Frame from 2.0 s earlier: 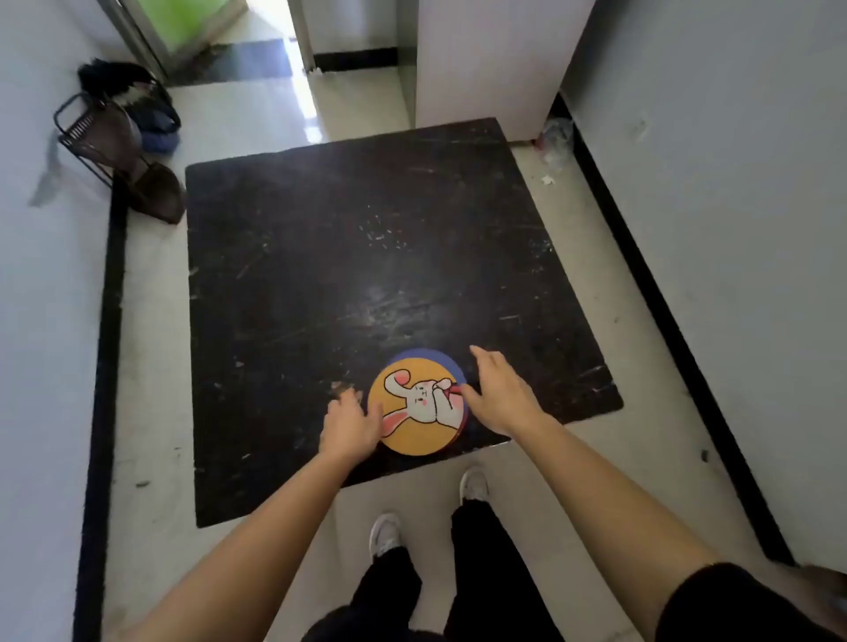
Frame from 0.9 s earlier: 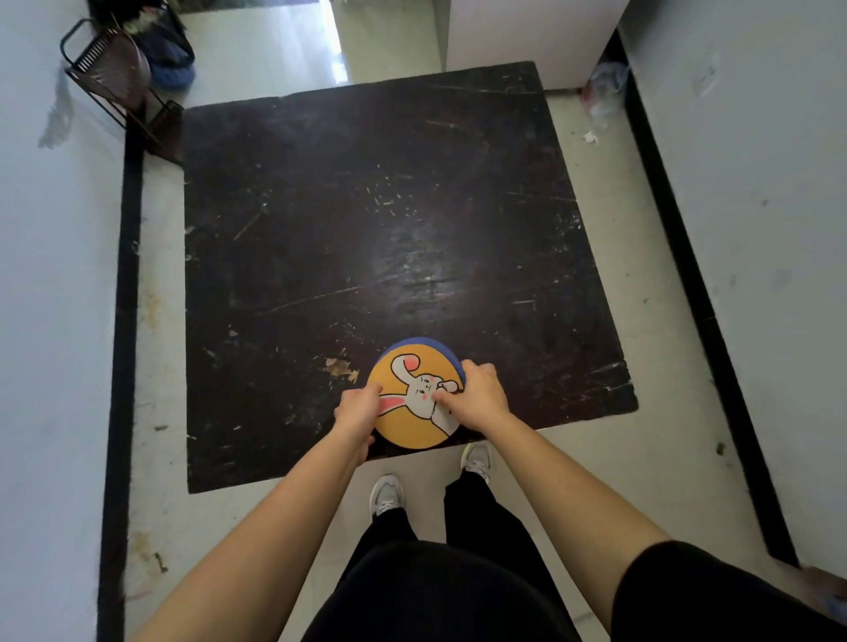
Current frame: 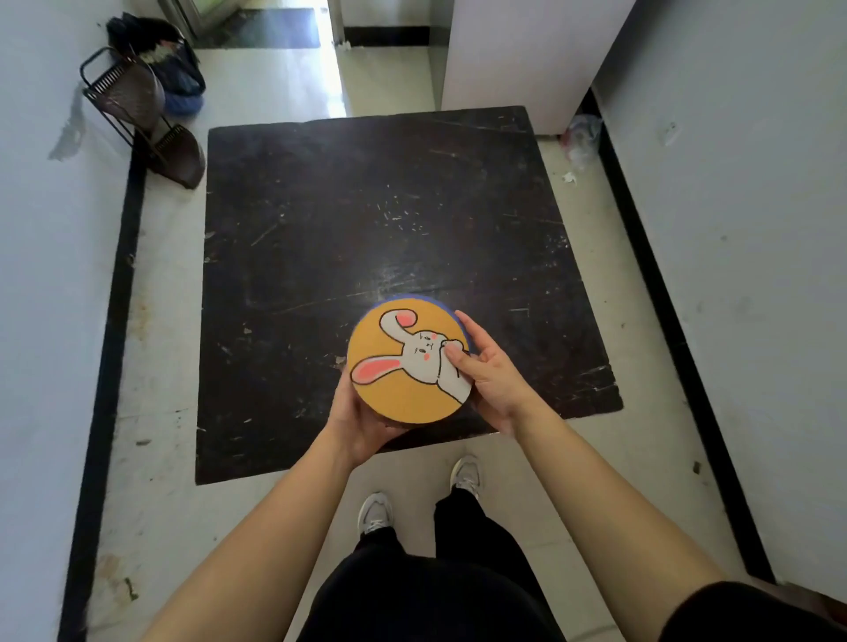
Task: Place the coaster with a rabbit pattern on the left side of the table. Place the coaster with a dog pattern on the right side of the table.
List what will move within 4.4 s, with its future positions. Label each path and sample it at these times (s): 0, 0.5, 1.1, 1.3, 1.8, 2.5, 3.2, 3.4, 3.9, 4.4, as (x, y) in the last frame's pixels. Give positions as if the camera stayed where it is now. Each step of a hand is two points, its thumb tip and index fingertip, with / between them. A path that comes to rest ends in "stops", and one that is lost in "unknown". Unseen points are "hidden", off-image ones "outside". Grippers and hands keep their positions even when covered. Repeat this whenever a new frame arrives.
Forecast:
yellow rabbit coaster: (412, 360) (417, 385) (415, 370) (420, 408) (423, 392) stops
blue dog coaster: (417, 352) (418, 374) (355, 352) (327, 362) (328, 369) (414, 365) (682, 367) (757, 340) (753, 183) (610, 152)
purple coaster with girl figure and balloon: hidden hidden hidden (332, 380) (330, 388) (414, 384) (614, 393) (667, 367) (628, 243) (536, 240)
left hand: (360, 351)/(403, 362) (367, 344)/(412, 355) (311, 351)/(354, 340) (277, 358)/(317, 348) (277, 368)/(304, 360) (355, 343)/(401, 348) (581, 357)/(589, 358) (636, 339)/(640, 344) (601, 240)/(593, 248) (533, 248)/(512, 265)
right hand: (443, 353)/(453, 320) (432, 371)/(457, 346) (443, 355)/(455, 354) (456, 393)/(458, 393) (461, 392)/(465, 392) (463, 365)/(476, 337) (737, 376)/(739, 369) (818, 346)/(812, 339) (794, 192)/(797, 187) (642, 139)/(635, 135)

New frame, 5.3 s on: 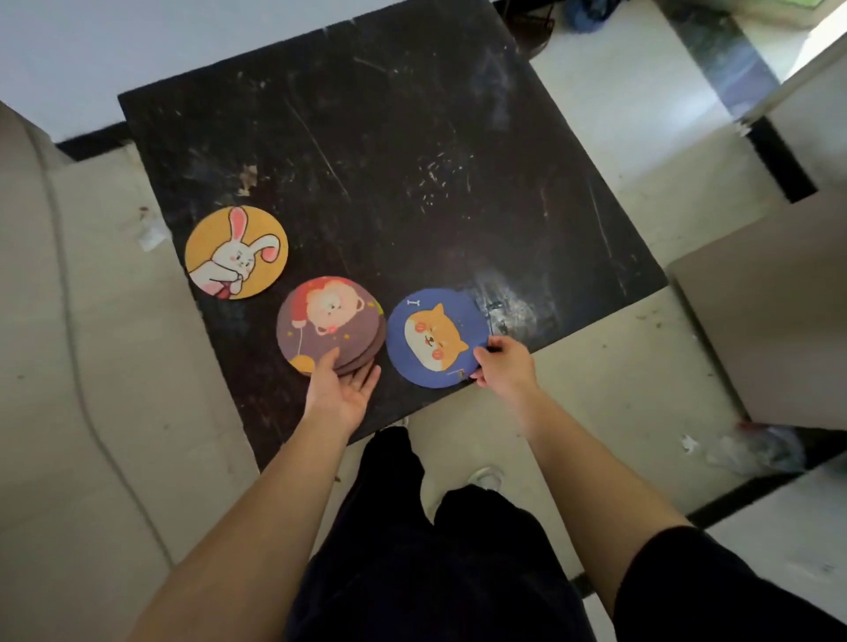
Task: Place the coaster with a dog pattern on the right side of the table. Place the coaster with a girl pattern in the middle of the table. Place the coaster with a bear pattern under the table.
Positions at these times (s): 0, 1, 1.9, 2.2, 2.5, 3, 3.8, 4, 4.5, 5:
purple coaster with girl figure and balloon: (330, 324) (378, 288) (664, 210) (795, 161) (756, 95) (587, 104) (536, 150) stops
brown bear coaster with sun: (336, 332) (380, 301) (599, 219) (685, 205) (642, 176) (483, 148) (476, 164) (474, 166) (511, 90) outside
left hand: (343, 349)/(350, 347) (368, 300)/(371, 284) (571, 194)/(604, 197) (666, 185)/(665, 186) (635, 174)/(612, 170) (482, 156)/(465, 161) (495, 177)/(482, 184) (496, 180)/(480, 188) (512, 127)/(501, 111) (585, 31)/(582, 22)
right hand: (481, 351)/(475, 353) (472, 278)/(465, 283) (712, 232)/(714, 230) (833, 188)/(846, 181) (803, 105)/(798, 103) (626, 84)/(619, 82) (571, 129)/(560, 125) (571, 131)/(562, 124) (590, 21)/(579, 54) outside

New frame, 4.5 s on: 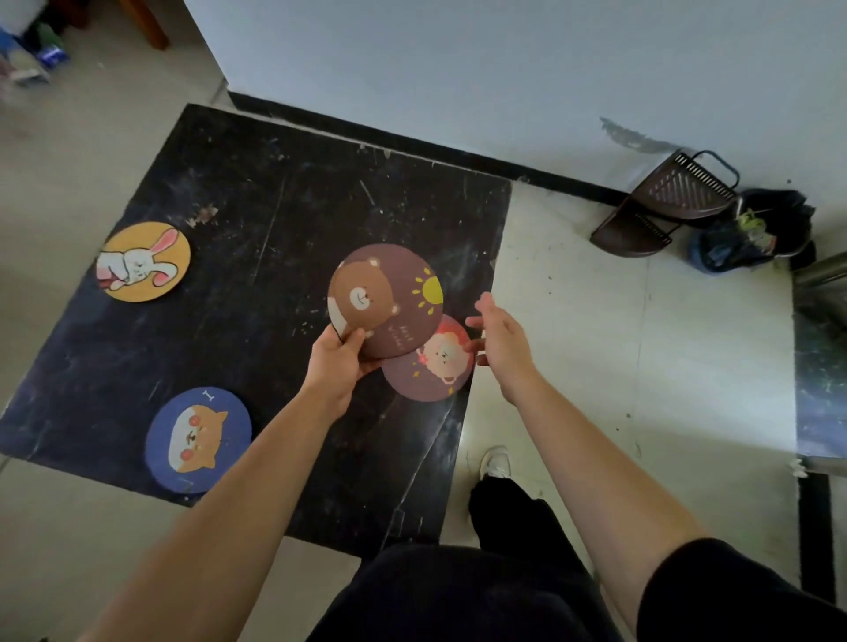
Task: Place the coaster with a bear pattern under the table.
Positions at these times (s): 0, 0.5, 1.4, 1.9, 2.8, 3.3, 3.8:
brown bear coaster with sun: (385, 300) (515, 277) (478, 91) (376, 75) (359, 135) (348, 156) (343, 178)
left hand: (358, 330)/(363, 311) (481, 299)/(485, 290) (451, 120)/(446, 114) (365, 113)/(362, 98) (398, 137)/(392, 148) (385, 165)/(385, 174) (382, 178)/(384, 184)
right hand: (485, 295)/(470, 313) (563, 262)/(552, 259) (514, 52)/(511, 46) (383, 30)/(375, 38) (320, 117)/(316, 131) (312, 138)/(308, 150) (308, 161)/(304, 171)

